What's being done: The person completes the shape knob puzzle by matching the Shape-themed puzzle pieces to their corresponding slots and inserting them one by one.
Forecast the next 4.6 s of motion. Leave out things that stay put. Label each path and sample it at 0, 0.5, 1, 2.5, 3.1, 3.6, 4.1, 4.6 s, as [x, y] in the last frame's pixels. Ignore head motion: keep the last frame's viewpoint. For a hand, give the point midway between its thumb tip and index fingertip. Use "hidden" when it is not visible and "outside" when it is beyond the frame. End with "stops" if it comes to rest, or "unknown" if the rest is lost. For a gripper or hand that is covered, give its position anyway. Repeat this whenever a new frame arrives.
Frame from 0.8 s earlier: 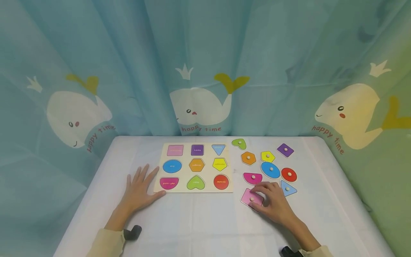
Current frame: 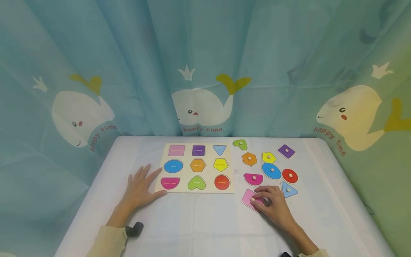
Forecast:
pink rectangle puzzle piece: [253, 200] [251, 191] [230, 168] [177, 150] stops
right hand: [252, 201] [251, 192] [230, 169] [177, 150] [175, 152] [175, 152] [183, 148] [206, 150]

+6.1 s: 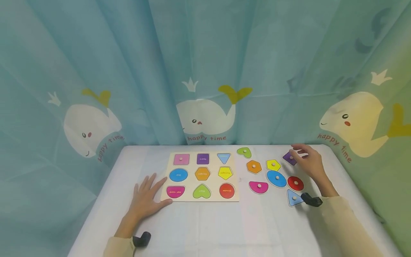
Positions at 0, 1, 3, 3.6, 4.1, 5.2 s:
purple square puzzle piece: [292, 158] [291, 159] [261, 148] [225, 148] [207, 156] [204, 160]
right hand: [292, 149] [294, 158] [263, 148] [226, 149] [207, 156] [203, 160]

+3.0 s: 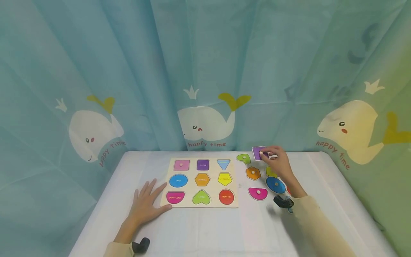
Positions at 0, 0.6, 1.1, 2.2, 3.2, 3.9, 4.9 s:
purple square puzzle piece: [260, 153] [225, 153] [207, 161] [203, 165] stops
right hand: [262, 154] [226, 154] [207, 161] [203, 165] [215, 163] [246, 162] [284, 181]

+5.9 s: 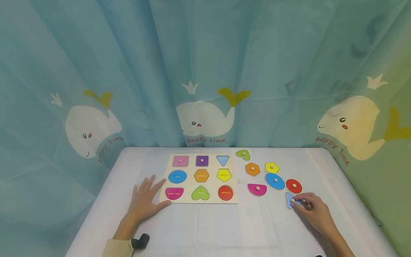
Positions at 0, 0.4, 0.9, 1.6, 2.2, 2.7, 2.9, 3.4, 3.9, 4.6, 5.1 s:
light blue triangle puzzle piece: [292, 201] [292, 200] [283, 187] [257, 161] [235, 153] [226, 156] [224, 157] stops
right hand: [293, 203] [293, 202] [285, 190] [258, 161] [236, 154] [226, 156] [225, 157] [223, 159] [223, 160] [223, 159] [236, 156]

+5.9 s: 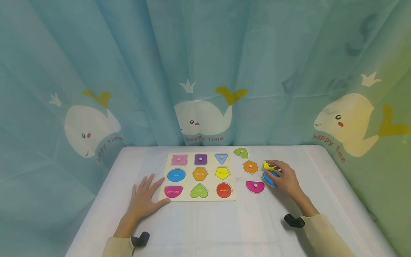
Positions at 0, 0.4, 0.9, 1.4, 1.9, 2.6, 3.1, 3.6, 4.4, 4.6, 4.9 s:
blue oval puzzle piece: [272, 178] [272, 178] [272, 178] [273, 178] [273, 178] [270, 172] [257, 166] [242, 163] [207, 162] [201, 165] [191, 169]
right hand: [267, 168] [273, 175] [274, 178] [274, 179] [274, 178] [271, 173] [258, 166] [242, 162] [208, 162] [201, 164] [190, 168]

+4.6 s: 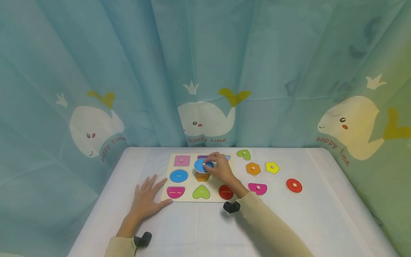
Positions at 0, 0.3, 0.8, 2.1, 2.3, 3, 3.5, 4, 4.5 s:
blue oval puzzle piece: [204, 166] [193, 170] [181, 175] stops
right hand: [203, 165] [193, 169] [181, 174] [178, 175] [178, 175] [178, 175] [178, 175] [178, 175] [181, 173]

